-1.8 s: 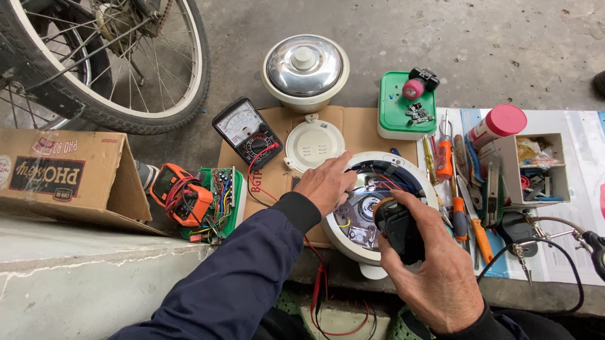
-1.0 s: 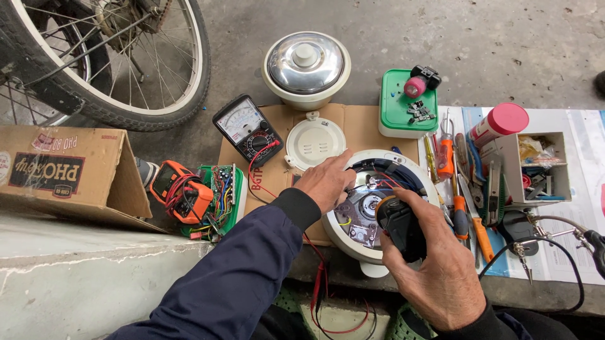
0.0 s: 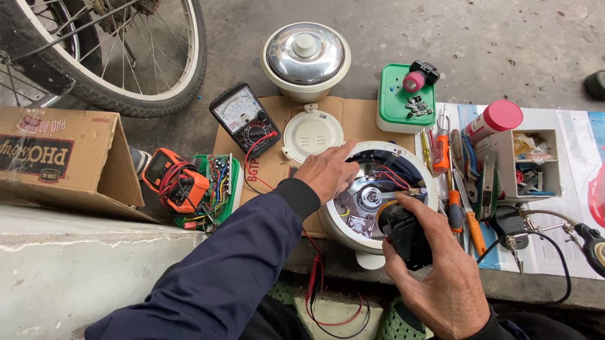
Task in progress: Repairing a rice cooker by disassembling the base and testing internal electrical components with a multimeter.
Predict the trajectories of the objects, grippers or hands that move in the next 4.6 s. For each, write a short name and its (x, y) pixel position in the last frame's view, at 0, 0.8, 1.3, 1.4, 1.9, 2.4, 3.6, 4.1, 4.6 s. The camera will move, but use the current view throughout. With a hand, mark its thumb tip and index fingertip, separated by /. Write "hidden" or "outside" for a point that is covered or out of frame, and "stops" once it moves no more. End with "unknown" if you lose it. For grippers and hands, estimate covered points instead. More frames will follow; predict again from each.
black flashlight with orange rim: (405, 232) (403, 238) (403, 237) (399, 235) (384, 239) (400, 175) (430, 171) (412, 190) (439, 228)
white rice cooker body: (377, 200) (377, 200) (377, 200) (377, 200) (377, 200) (377, 200) (376, 199) (377, 199) (398, 221)
left hand: (339, 176)/(343, 180) (335, 175)/(345, 171) (350, 131)/(343, 130) (343, 116)/(338, 112) (341, 188)/(348, 178) (332, 186)/(334, 185) (338, 184)/(348, 175) (329, 191)/(351, 161) (358, 218)/(370, 203)
right hand: (388, 246)/(401, 196) (387, 251)/(399, 201) (385, 248)/(399, 200) (384, 248)/(398, 201) (372, 260)/(380, 205) (390, 190)/(399, 145) (414, 181)/(432, 137) (398, 205)/(409, 158) (419, 242)/(431, 196)

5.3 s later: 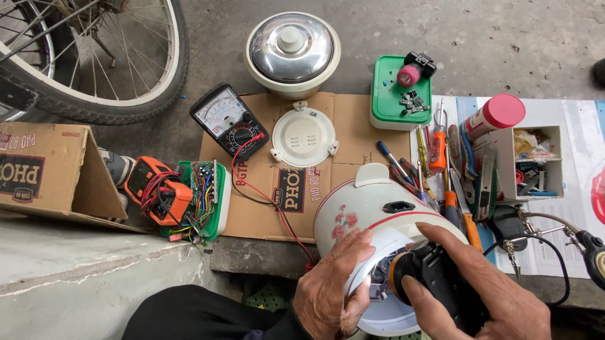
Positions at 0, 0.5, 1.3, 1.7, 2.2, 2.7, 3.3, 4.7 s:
black flashlight with orange rim: (435, 283) (446, 278) (434, 268) (433, 269) (428, 266) (426, 258) (430, 245) (394, 263)
white rice cooker body: (386, 253) (388, 250) (392, 249) (388, 253) (389, 252) (389, 248) (384, 242) (364, 218)
left hand: (358, 273)/(370, 247) (351, 267)/(360, 241) (337, 256)/(354, 233) (328, 259)/(349, 232) (325, 257)/(349, 232) (329, 256)/(352, 231) (331, 227)/(352, 194) (332, 198)/(328, 197)
right hand: (412, 285)/(425, 224) (424, 274)/(440, 224) (409, 272)/(427, 223) (404, 270)/(422, 219) (401, 274)/(420, 223) (400, 269)/(421, 215) (407, 253)/(425, 209) (377, 275)/(394, 227)

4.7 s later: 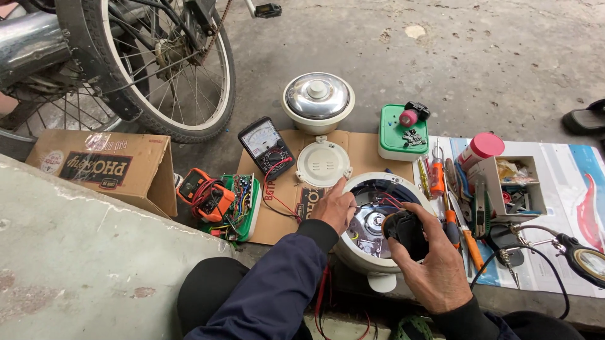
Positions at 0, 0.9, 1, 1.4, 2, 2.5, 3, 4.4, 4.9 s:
black flashlight with orange rim: (406, 233) (414, 229) (416, 229) (421, 230) (429, 233) (425, 232) (425, 232) (420, 230) (435, 226)
left hand: (352, 209)/(349, 206) (349, 213)/(356, 208) (351, 213)/(355, 209) (347, 205)/(351, 206) (343, 207)/(347, 205) (346, 206)/(346, 206) (339, 205)/(354, 202) (350, 202)/(352, 204) (352, 205)/(363, 204)
right hand: (393, 244)/(405, 206) (400, 237)/(414, 201) (402, 237)/(415, 202) (408, 238)/(421, 203) (414, 239)/(430, 204) (414, 240)/(425, 204) (413, 239)/(427, 205) (407, 238)/(422, 203) (421, 232)/(442, 198)

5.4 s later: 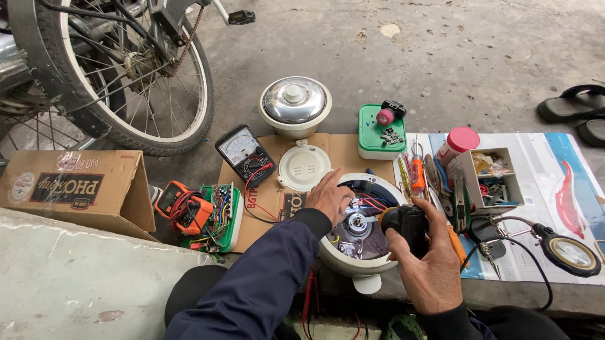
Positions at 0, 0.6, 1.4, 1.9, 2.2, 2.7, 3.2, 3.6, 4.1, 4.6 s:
black flashlight with orange rim: (406, 228) (399, 222) (410, 220) (408, 221) (405, 220) (394, 220) (378, 222) (369, 220) (368, 223) (368, 224)
left hand: (347, 197)/(352, 200) (344, 202)/(350, 201) (345, 204)/(341, 201) (346, 206)/(340, 205) (340, 207)/(340, 211) (328, 209)/(333, 208) (330, 214)/(332, 215) (330, 213)/(333, 213) stops
right hand: (391, 234)/(411, 201) (387, 227)/(407, 196) (398, 225)/(418, 194) (395, 227)/(412, 196) (393, 226)/(410, 196) (382, 228)/(400, 195) (367, 230)/(381, 196) (359, 229)/(373, 195) (357, 232)/(371, 198) (356, 234)/(370, 200)

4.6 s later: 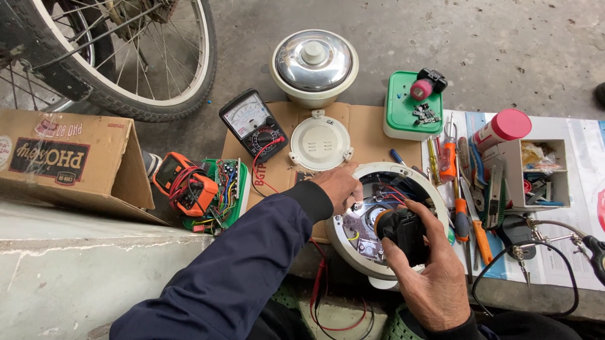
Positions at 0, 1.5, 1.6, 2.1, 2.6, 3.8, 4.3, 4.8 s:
black flashlight with orange rim: (403, 234) (404, 236) (405, 237) (411, 241) (418, 245) (457, 282) (431, 283) (416, 272)
white rice cooker body: (387, 221) (378, 223) (380, 223) (385, 225) (385, 225) (398, 228) (392, 225) (390, 222)
left hand: (343, 200)/(354, 204) (350, 204)/(354, 200) (351, 204)/(353, 200) (353, 203)/(356, 197) (348, 199)/(350, 198) (350, 206)/(361, 186) (352, 242)/(322, 209) (350, 242)/(322, 210)
right hand: (387, 245)/(407, 203) (390, 247)/(413, 206) (392, 248)/(415, 206) (396, 254)/(422, 211) (401, 254)/(427, 213) (445, 288)/(473, 252) (415, 293)/(443, 253) (400, 279)/(425, 240)

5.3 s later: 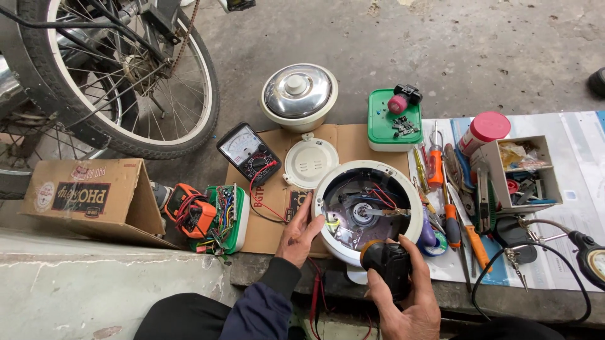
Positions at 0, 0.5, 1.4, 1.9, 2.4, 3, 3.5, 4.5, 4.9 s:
black flashlight with orange rim: (387, 266) (414, 271) (402, 229) (406, 226) (424, 229) (414, 231) (405, 228) (368, 224) (368, 226)
white rice cooker body: (367, 214) (366, 213) (372, 212) (372, 212) (372, 212) (371, 215) (351, 216) (346, 227) (347, 231)
left hand: (322, 219)/(310, 194) (320, 220)/(309, 200) (319, 260)/(331, 227) (319, 235)/(336, 224) (332, 248)/(322, 202) (335, 231)/(316, 209) (303, 229)/(293, 210) (300, 240)/(297, 219) (300, 246)/(297, 222)
right hand: (373, 274)/(402, 239) (395, 283)/(417, 235) (384, 242)/(393, 197) (388, 241)/(398, 192) (402, 236)/(418, 194) (396, 238)/(410, 196) (389, 236)/(400, 195) (353, 228)/(365, 192) (353, 229)/(363, 197)

